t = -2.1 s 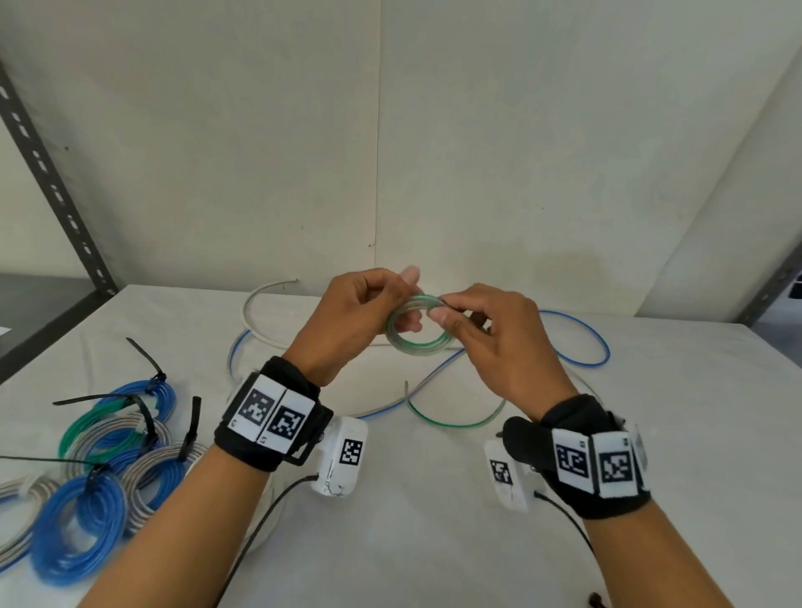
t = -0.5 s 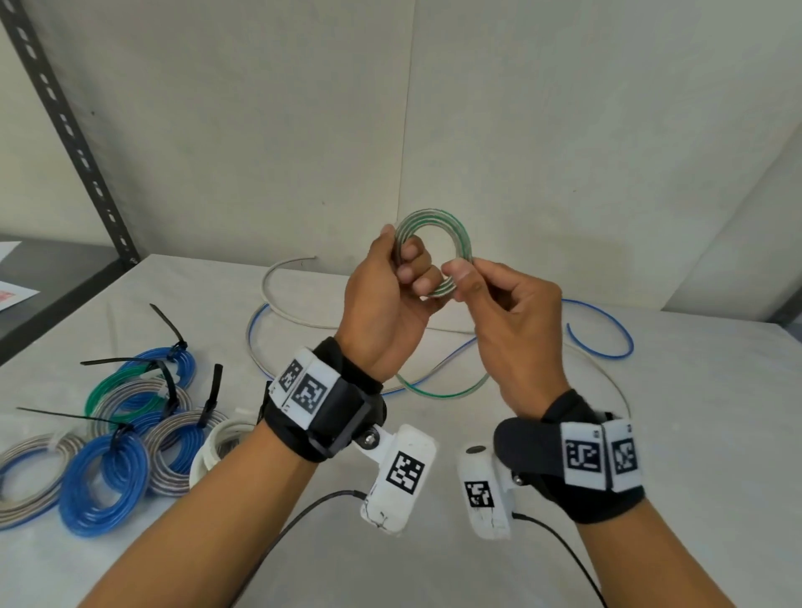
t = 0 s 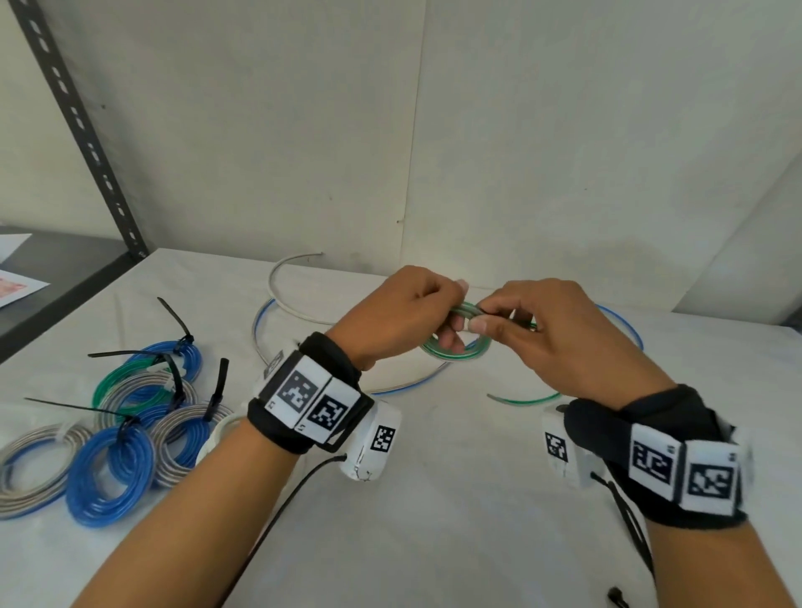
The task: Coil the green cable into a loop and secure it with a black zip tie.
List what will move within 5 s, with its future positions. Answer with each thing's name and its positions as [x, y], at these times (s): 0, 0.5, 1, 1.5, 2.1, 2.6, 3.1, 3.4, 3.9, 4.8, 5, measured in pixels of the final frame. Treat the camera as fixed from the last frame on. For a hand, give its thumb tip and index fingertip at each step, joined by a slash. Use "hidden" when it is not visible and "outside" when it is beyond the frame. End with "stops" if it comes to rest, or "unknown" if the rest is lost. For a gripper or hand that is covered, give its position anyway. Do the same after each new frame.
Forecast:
green cable: [456, 332] [430, 264] [430, 256] [441, 308] [410, 245] [419, 250] [439, 274] [446, 321] [427, 258] [444, 293] [439, 291]
left hand: [462, 279]/[450, 330] [395, 230]/[400, 252] [399, 243]/[399, 253] [447, 245]/[433, 309] [380, 197]/[365, 237] [387, 208]/[381, 249] [415, 208]/[428, 285] [452, 263]/[429, 314] [390, 210]/[395, 248] [439, 284]/[440, 283] [435, 275]/[437, 275]
right hand: [469, 320]/[477, 335] [490, 261]/[478, 261] [463, 268]/[460, 253] [461, 297]/[455, 292] [467, 268]/[462, 256] [460, 269]/[457, 261] [473, 281]/[479, 269] [463, 303]/[459, 290] [461, 270]/[466, 253] [473, 290]/[483, 265] [470, 288]/[484, 277]

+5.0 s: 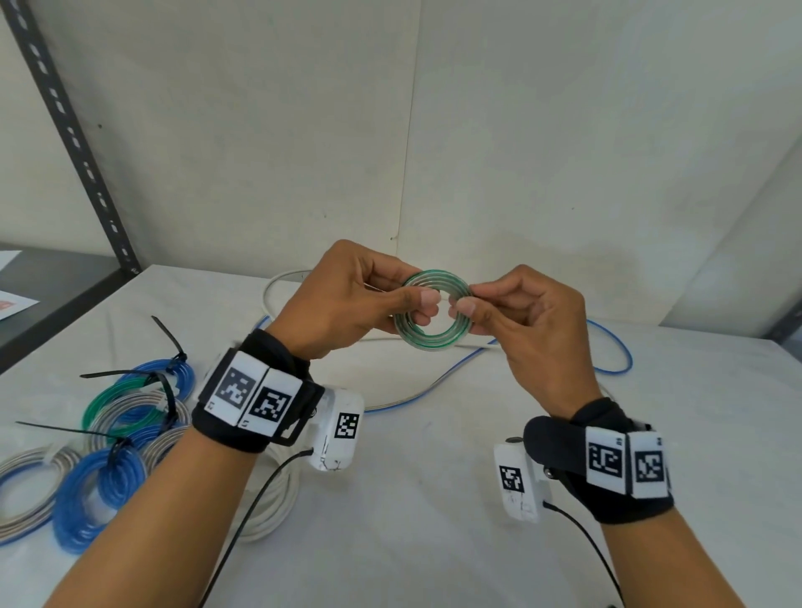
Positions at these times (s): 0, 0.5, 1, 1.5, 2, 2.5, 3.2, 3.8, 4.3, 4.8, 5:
green cable: [434, 310] [435, 338] [434, 315] [447, 289] [444, 277] [452, 278] [448, 283] [461, 354] [516, 436] stops
left hand: [430, 294]/[431, 294] [431, 330]/[429, 322] [425, 292]/[424, 290] [438, 295]/[436, 275] [431, 285]/[432, 269] [438, 292]/[438, 279] [434, 297]/[432, 280] [462, 297]/[463, 319] [519, 384]/[517, 400] stops
right hand: [463, 307]/[477, 296] [458, 332]/[459, 316] [460, 304]/[466, 294] [478, 293]/[484, 273] [476, 286]/[485, 271] [485, 284]/[494, 268] [467, 300]/[486, 274] [483, 362]/[491, 329] [601, 451]/[587, 441] [609, 488]/[667, 524] [626, 542]/[693, 562]

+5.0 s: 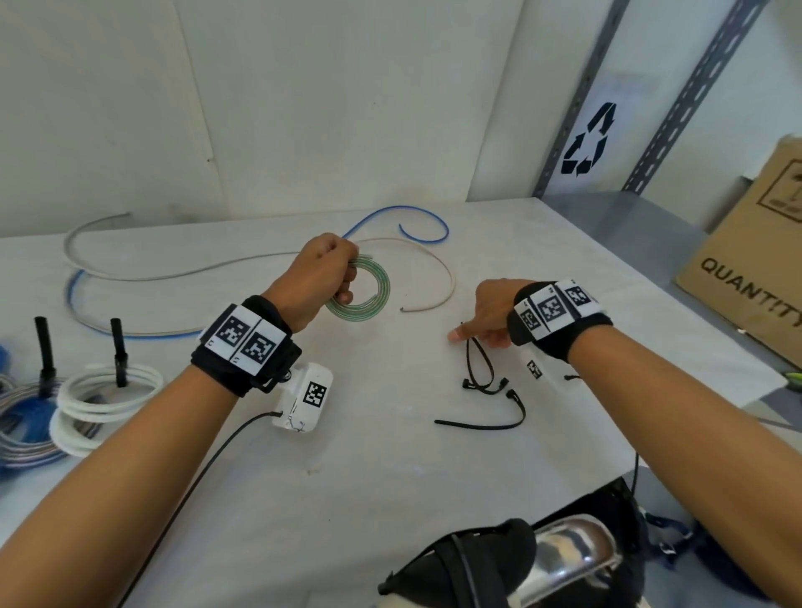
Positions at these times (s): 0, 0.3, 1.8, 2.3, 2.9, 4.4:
green cable: [358, 288] [354, 284] [278, 226] [289, 215] [315, 228] [328, 257]
black zip tie: [471, 361] [465, 302] [285, 209] [294, 201] [321, 214] [330, 189]
black zip tie: [490, 366] [478, 315] hidden hidden hidden hidden
left hand: [351, 248]/[352, 255] [346, 243]/[346, 251] [254, 182]/[271, 189] [274, 171]/[282, 189] [309, 194]/[312, 212] [327, 204]/[311, 233]
right hand: [450, 339]/[488, 334] [450, 279]/[464, 290] [297, 201]/[285, 206] [303, 193]/[300, 198] [328, 169]/[323, 166] [332, 185]/[325, 201]

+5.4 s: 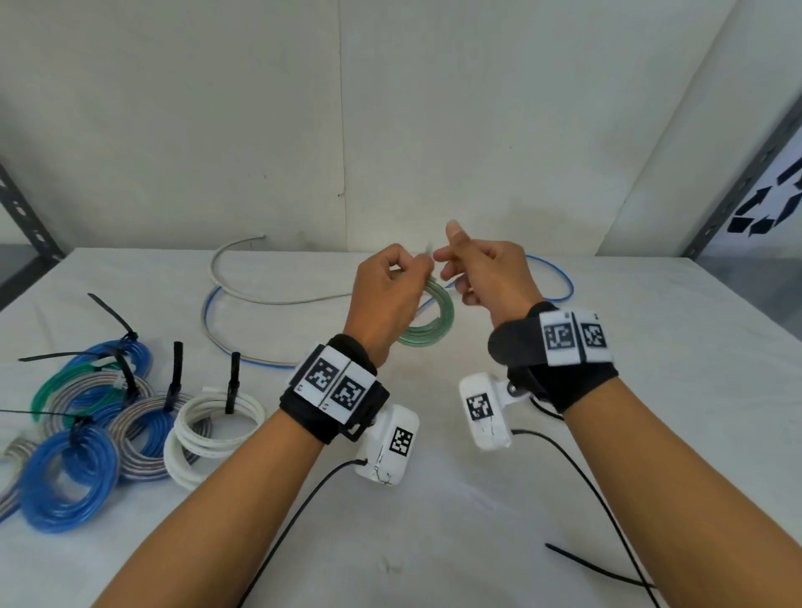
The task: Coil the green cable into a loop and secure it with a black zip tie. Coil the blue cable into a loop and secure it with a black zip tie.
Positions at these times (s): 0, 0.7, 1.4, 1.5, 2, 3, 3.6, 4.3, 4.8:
green cable: [424, 312] [367, 280] [131, 362] [151, 409] [158, 461] [21, 557] stops
blue cable: [269, 364] [269, 364] [269, 364] [269, 364] [269, 364] [269, 364] [269, 364] [449, 213] [487, 210]
black zip tie: [424, 270] [359, 238] [108, 306] [146, 352] [168, 396] hidden [39, 506] stops
left hand: [425, 263]/[416, 279] [339, 279]/[346, 282] [182, 321]/[206, 322] [183, 368]/[204, 367] [182, 427]/[158, 413] [207, 305]/[207, 301] [353, 353]/[346, 326] [366, 155]/[364, 175] [347, 158]/[360, 175]
right hand: [447, 230]/[434, 262] [398, 276]/[394, 270] [209, 312]/[243, 323] [225, 341]/[248, 343] [200, 435]/[230, 412] [209, 410]/[223, 399] [395, 330]/[381, 314] [480, 252]/[474, 258] [534, 190]/[515, 188]

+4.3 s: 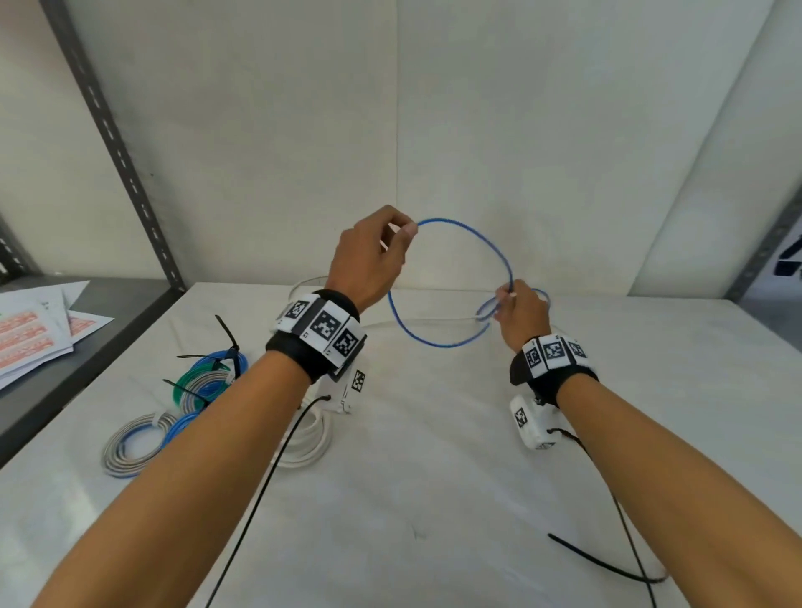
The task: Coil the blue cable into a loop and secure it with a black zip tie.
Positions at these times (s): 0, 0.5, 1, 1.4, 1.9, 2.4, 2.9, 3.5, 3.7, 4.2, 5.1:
blue cable: [457, 270] [479, 270] [416, 279] [426, 298] [430, 302] [459, 320] [442, 339] [394, 311] [396, 302] [401, 342] [392, 303]
left hand: [411, 225]/[410, 237] [398, 225]/[407, 237] [333, 224]/[346, 228] [363, 239]/[365, 231] [384, 267]/[400, 262] [427, 307]/[437, 311] [415, 318]/[422, 315] [392, 287]/[397, 284] [394, 280]/[401, 279] [411, 276]/[410, 297] [385, 269]/[400, 269]
right hand: [506, 292]/[501, 297] [547, 244]/[531, 242] [494, 265]/[487, 297] [485, 287]/[495, 277] [482, 291]/[475, 267] [453, 302]/[431, 292] [427, 301]/[427, 294] [436, 281]/[432, 281] [432, 288]/[430, 278] [420, 302]/[415, 294] [433, 289]/[437, 287]

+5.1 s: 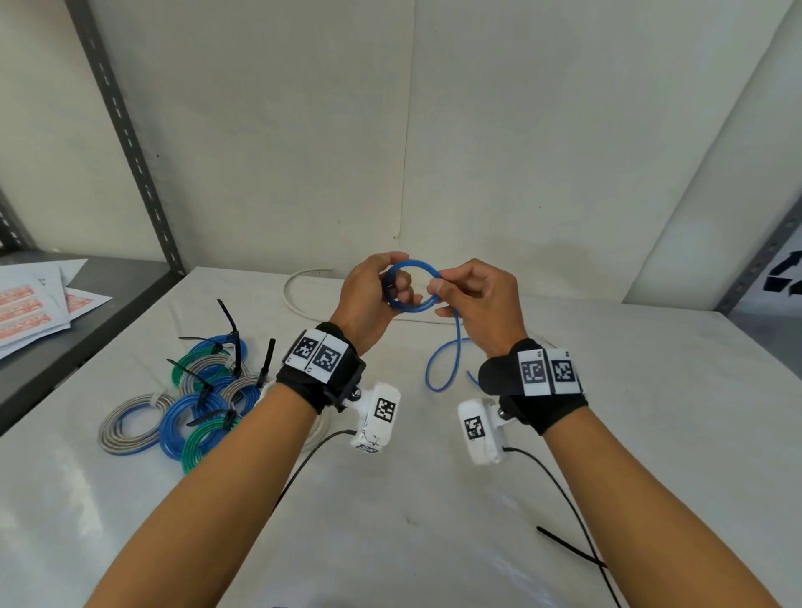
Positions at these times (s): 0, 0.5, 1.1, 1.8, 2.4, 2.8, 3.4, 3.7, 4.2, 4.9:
blue cable: [412, 287] [414, 279] [428, 309] [417, 271] [426, 318] [417, 287] [435, 271] [429, 320] [432, 259] [426, 314]
left hand: [391, 261]/[406, 263] [389, 258]/[398, 259] [431, 275]/[429, 294] [404, 255]/[406, 262] [426, 301]/[428, 292] [410, 278]/[409, 275] [423, 268]/[421, 263] [425, 305]/[425, 300] [408, 252]/[412, 252] [426, 306]/[422, 298]
right hand: [437, 283]/[441, 283] [448, 271]/[448, 271] [441, 293]/[439, 287] [452, 272]/[453, 270] [437, 305]/[434, 296] [452, 278]/[456, 269] [457, 271]/[459, 265] [440, 299]/[434, 296] [461, 264]/[463, 265] [441, 294]/[434, 288]

